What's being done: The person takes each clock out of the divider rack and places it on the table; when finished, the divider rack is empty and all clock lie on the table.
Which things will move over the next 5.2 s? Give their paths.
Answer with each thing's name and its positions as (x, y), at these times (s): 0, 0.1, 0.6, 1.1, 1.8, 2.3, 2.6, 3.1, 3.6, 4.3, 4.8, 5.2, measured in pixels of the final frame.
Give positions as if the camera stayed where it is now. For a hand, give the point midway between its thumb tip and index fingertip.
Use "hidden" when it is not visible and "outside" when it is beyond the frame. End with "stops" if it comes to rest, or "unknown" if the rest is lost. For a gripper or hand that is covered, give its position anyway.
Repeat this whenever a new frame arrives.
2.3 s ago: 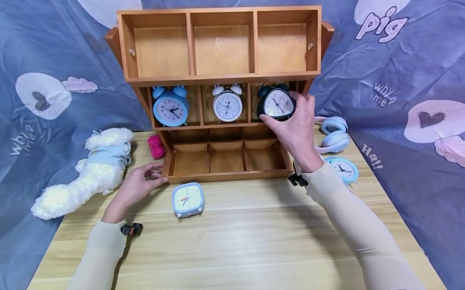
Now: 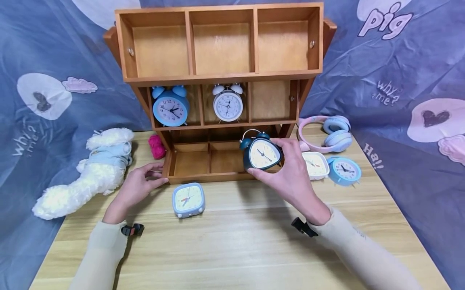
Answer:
dark teal triangular alarm clock: (262, 153) (260, 157) (247, 174) (238, 187) (230, 197) stops
right hand: (266, 157) (264, 160) (249, 178) (239, 191) (232, 200) (231, 200) (231, 200) (231, 200) (231, 200) (231, 192) (234, 176) (235, 152)

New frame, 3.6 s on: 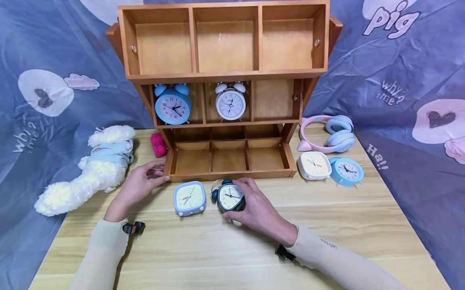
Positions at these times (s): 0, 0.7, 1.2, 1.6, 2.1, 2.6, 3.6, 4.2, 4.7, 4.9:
right hand: (232, 199) (232, 192) (236, 176) (238, 152) (243, 120) (239, 106) (233, 103) stops

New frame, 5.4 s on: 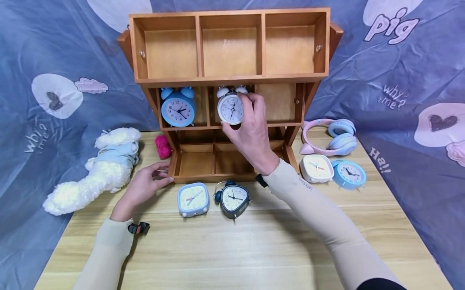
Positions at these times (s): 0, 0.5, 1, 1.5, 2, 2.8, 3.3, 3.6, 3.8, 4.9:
white twin-bell alarm clock: (232, 108) (234, 112) (237, 118) (252, 135) (262, 150) (271, 176) (266, 194) stops
right hand: (234, 105) (236, 110) (240, 117) (255, 135) (265, 152) (277, 178) (272, 196) (271, 198) stops

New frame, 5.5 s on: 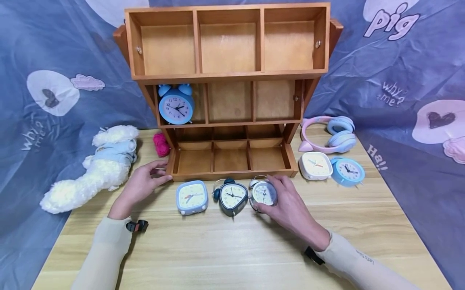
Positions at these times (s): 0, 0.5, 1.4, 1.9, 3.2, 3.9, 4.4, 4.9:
right hand: (267, 192) (257, 180) (224, 159) (195, 138) (169, 102) (171, 99) (171, 98) (172, 103)

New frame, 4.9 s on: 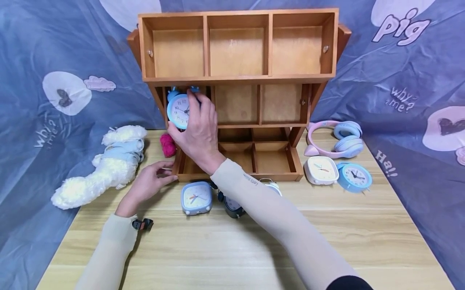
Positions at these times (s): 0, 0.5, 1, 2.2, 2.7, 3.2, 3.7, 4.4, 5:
blue twin-bell alarm clock: (184, 110) (185, 117) (190, 130) (236, 161) (265, 174) (294, 181) (303, 191) (303, 197) (300, 198)
right hand: (180, 105) (180, 112) (187, 126) (235, 159) (266, 171) (298, 178) (309, 188) (310, 194) (307, 195)

